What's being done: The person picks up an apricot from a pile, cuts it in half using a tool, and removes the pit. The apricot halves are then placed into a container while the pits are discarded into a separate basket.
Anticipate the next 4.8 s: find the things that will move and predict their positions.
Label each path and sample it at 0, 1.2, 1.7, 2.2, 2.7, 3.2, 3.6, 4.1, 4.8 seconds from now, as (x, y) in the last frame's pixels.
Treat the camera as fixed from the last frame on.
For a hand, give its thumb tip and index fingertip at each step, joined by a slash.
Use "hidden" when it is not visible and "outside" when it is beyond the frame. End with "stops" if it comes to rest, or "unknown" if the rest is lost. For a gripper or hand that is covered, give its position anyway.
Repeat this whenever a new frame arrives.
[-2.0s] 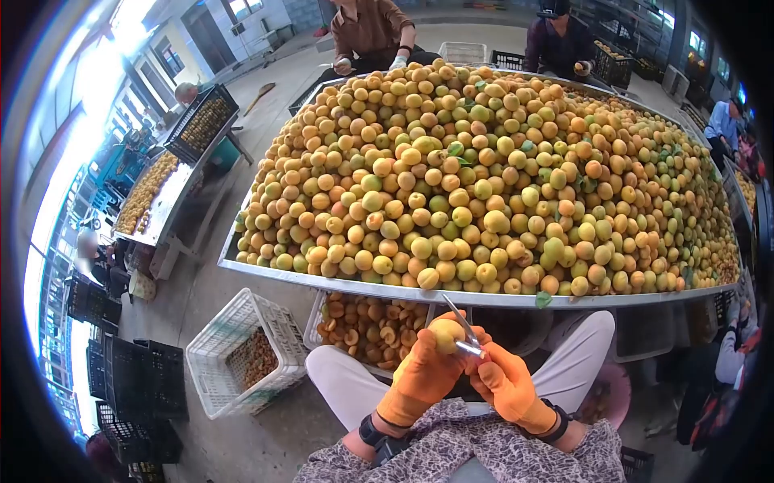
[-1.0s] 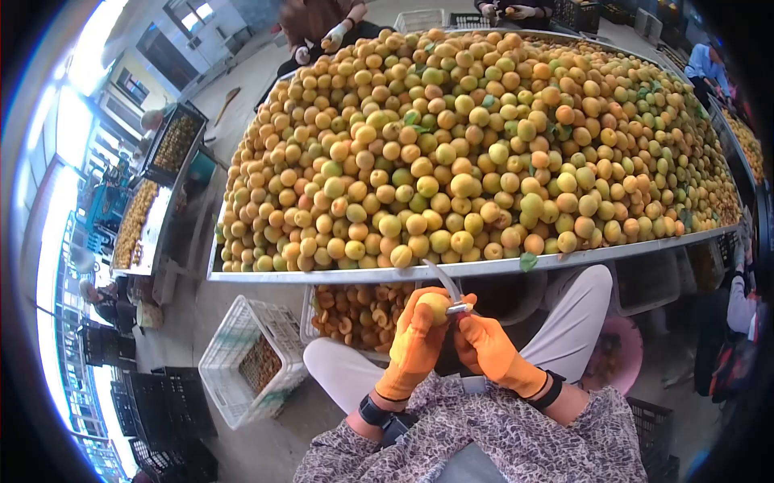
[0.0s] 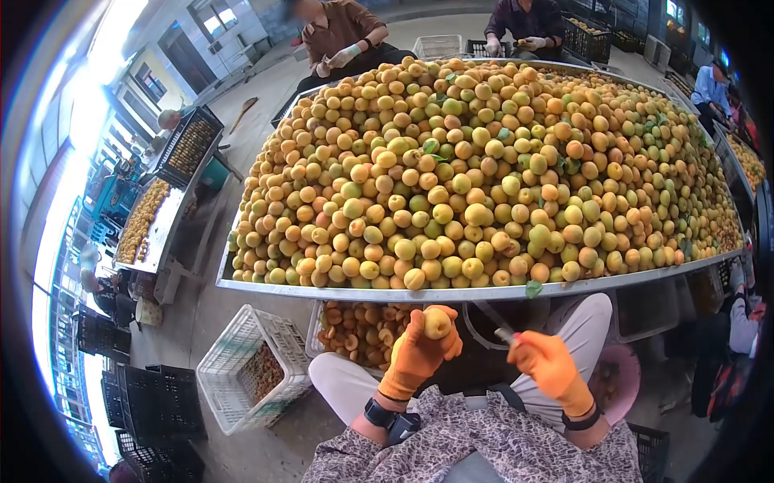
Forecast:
curved knife with red handle: (499, 327) (486, 365) (495, 385) (499, 386) (491, 380) (495, 377) (499, 376) (543, 333) (483, 334)
yellow apricot: (437, 324) (462, 350) (470, 373) (474, 374) (461, 368) (471, 365) (476, 366) (439, 317) (475, 339)
left hand: (411, 311)/(456, 315) (442, 352)/(482, 328) (457, 393)/(493, 353) (465, 410)/(499, 350) (461, 407)/(488, 345) (472, 399)/(499, 342) (480, 404)/(495, 342) (443, 319)/(463, 307) (473, 326)/(484, 315)
right hand: (508, 348)/(510, 351) (493, 385)/(485, 397) (499, 393)/(489, 388) (494, 390)/(472, 379) (489, 387)/(487, 389) (497, 384)/(486, 383) (505, 381)/(497, 383) (502, 361)/(508, 348) (466, 352)/(472, 322)

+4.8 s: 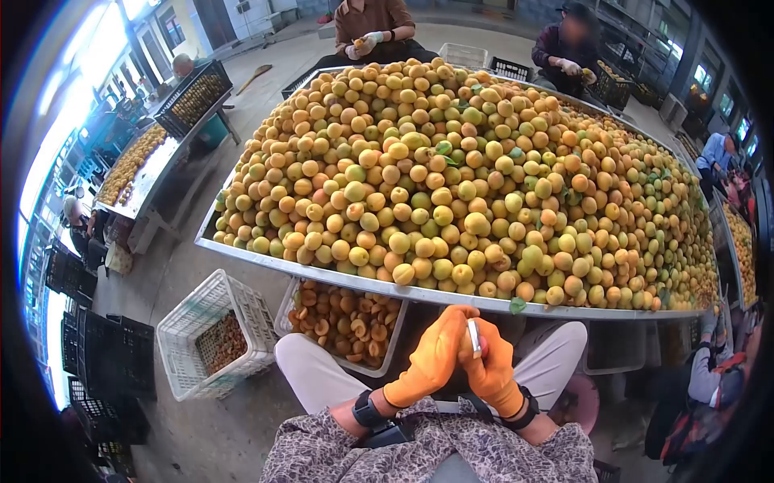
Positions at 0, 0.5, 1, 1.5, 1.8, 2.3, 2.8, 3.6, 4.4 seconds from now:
curved knife with red handle: (474, 338) (458, 322) (462, 308) (469, 320) (487, 334) (498, 315) (436, 321) (494, 290) (435, 317)
yellow apricot: (466, 342) (443, 332) (447, 348) (451, 354) (473, 351) (477, 321) hidden hidden hidden
yellow-orange apricot: hidden hidden hidden hidden hidden hidden hidden (407, 206) (417, 312)
left hand: (466, 328)/(476, 320) (446, 332)/(442, 313) (362, 324)/(365, 306) (446, 343)/(449, 337) (467, 349)/(473, 334) (453, 352)/(460, 351) (351, 225)/(354, 216) (396, 206)/(413, 188) (395, 314)/(428, 288)
right hand: (456, 353)/(465, 325) (438, 352)/(445, 327) (459, 352)/(435, 330) (447, 357)/(445, 342) (475, 356)/(473, 341) (474, 322)/(473, 305) (449, 338)/(447, 337) (504, 312)/(483, 321) (448, 345)/(439, 347)

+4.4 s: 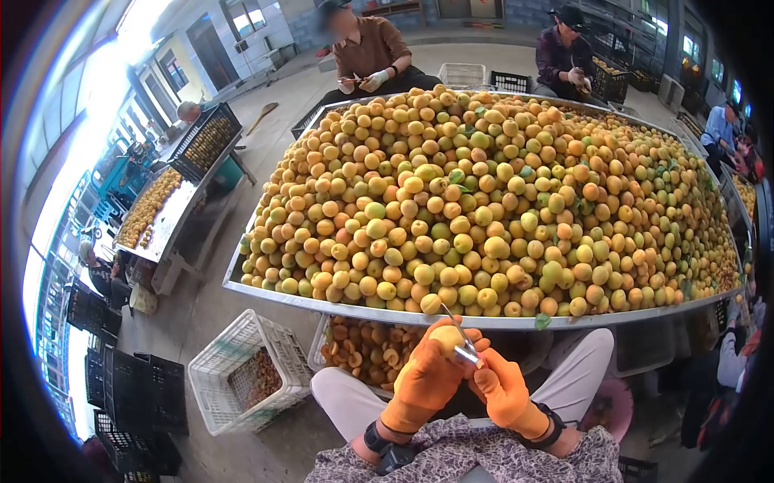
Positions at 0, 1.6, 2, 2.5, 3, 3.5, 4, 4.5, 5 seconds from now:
curved knife with red handle: (463, 344) (527, 349) (481, 367) (473, 367) (482, 363) (476, 379) (475, 374) (486, 379) (497, 394)
yellow-orange apricot: (446, 342) (455, 323) (459, 351) (443, 346) (444, 341) (449, 359) (458, 360) (468, 373) (476, 387)
left hand: (426, 346)/(455, 318) (437, 318)/(471, 305) (444, 357)/(472, 339) (412, 326)/(468, 342) (417, 331)/(458, 330) (462, 374)/(461, 335) (461, 363)/(469, 344) (485, 394)/(480, 355) (479, 411)/(492, 364)
right hand: (477, 369)/(469, 371) (529, 359)/(533, 368) (499, 384)/(493, 397) (491, 386)/(485, 404) (495, 380)/(487, 401) (490, 397)/(491, 405) (485, 391)/(488, 400) (485, 394)/(489, 397) (498, 396)/(486, 392)

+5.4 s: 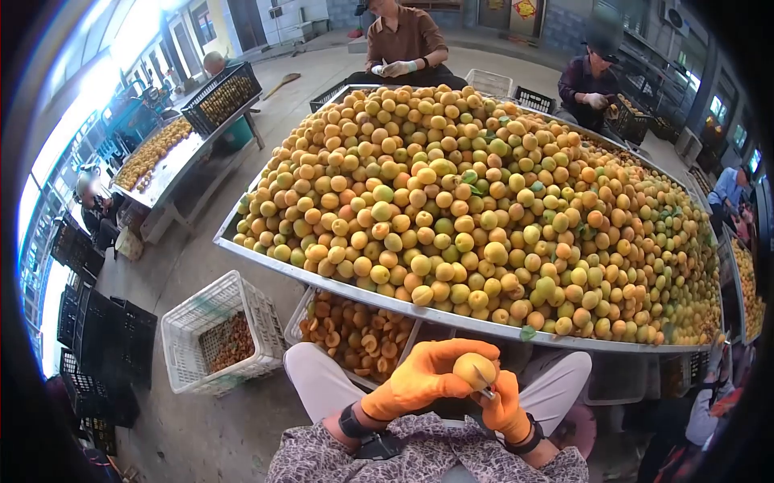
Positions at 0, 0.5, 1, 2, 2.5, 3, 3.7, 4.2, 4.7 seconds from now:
curved knife with red handle: (486, 389) (492, 388) (498, 392) (466, 366) (517, 345) (450, 353) (462, 323) (389, 304) (390, 370)
yellow-orange apricot: (474, 371) (479, 369) (483, 374) (450, 354) (422, 319) (454, 361) (442, 348) (367, 369) (380, 381)
left hand: (465, 394)/(490, 352) (479, 399)/(499, 352) (489, 405)/(508, 366) (462, 380)/(463, 343) (431, 321)/(437, 314) (462, 359)/(470, 339) (429, 333)/(440, 328) (345, 341)/(378, 359) (357, 350)/(383, 373)
right hand: (486, 394)/(476, 394) (485, 390)/(481, 392) (490, 391)/(487, 392) (476, 381)/(475, 394) (492, 368)/(485, 375) (455, 376)/(458, 337) (447, 350)/(441, 340) (393, 331)/(396, 304) (383, 393)/(384, 364)

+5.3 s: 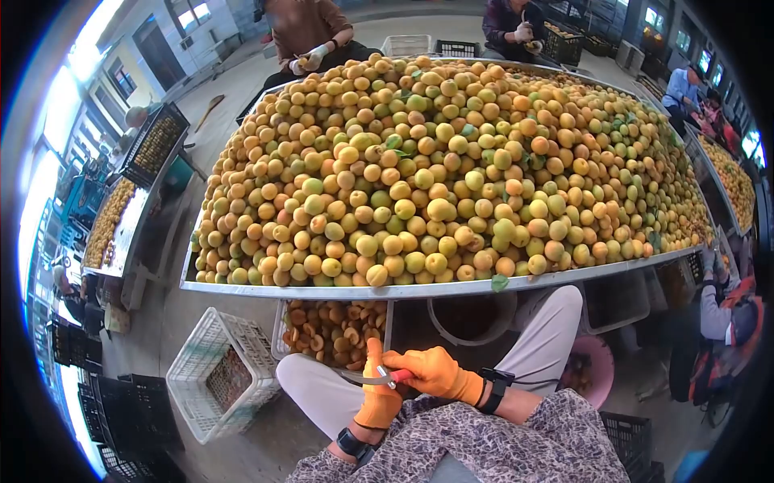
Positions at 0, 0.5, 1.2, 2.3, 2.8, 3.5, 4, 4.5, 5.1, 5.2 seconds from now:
curved knife with red handle: (383, 378) (387, 360) (511, 285) (409, 318) (410, 345) (461, 339) (430, 333) (440, 354) (440, 360) (432, 354)
yellow-green apricot: hidden hidden (413, 240) (396, 319) (393, 340) (365, 299) (407, 315) (416, 339) (418, 364) (409, 358)
left hand: (369, 343)/(396, 363) (382, 331)/(405, 351) (416, 244)/(413, 223) (369, 305)/(409, 298) (379, 328)/(396, 324) (357, 284)/(377, 284) (368, 306)/(420, 299) (413, 349)/(425, 315) (439, 399)/(431, 336) (435, 394)/(429, 333)
right hand: (400, 380)/(385, 363) (410, 366)/(408, 351) (508, 306)/(504, 307) (431, 342)/(425, 357) (413, 362)/(414, 367) (476, 333)/(483, 373) (452, 354)/(452, 371) (447, 371)/(448, 373) (442, 384)/(425, 376) (440, 379)/(419, 373)

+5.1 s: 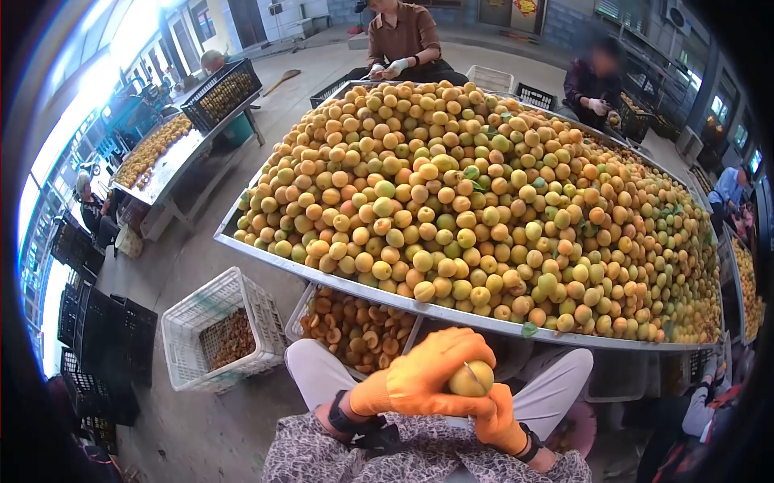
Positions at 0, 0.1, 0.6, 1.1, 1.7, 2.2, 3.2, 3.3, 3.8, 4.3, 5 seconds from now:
curved knife with red handle: (479, 382) (474, 375) (480, 382) (482, 384) (472, 369) (460, 356) (494, 313) (484, 313) (433, 329) (445, 337) (447, 344)
yellow-green apricot: (472, 379) (465, 372) (463, 371) (468, 379) (449, 346) (456, 366) (463, 346) (459, 347) (412, 372) (420, 381) (417, 383)
left hand: (481, 413)/(490, 356) (477, 409)/(489, 354) (477, 401)/(485, 353) (480, 412)/(491, 362) (462, 368)/(462, 333) (465, 385)/(468, 342) (426, 326)/(435, 330) (404, 325)/(423, 339) (408, 396)/(407, 343) (430, 406)/(428, 359) (428, 405)/(425, 356)
right hand: (479, 403)/(457, 393) (479, 398)/(453, 390) (484, 398)/(459, 392) (485, 403)/(452, 387) (488, 389)/(476, 400) (457, 383)/(462, 340) (485, 339)/(445, 340) (487, 340)/(439, 340) (417, 376)/(403, 361) (418, 386)/(416, 392) (432, 374)/(420, 371)

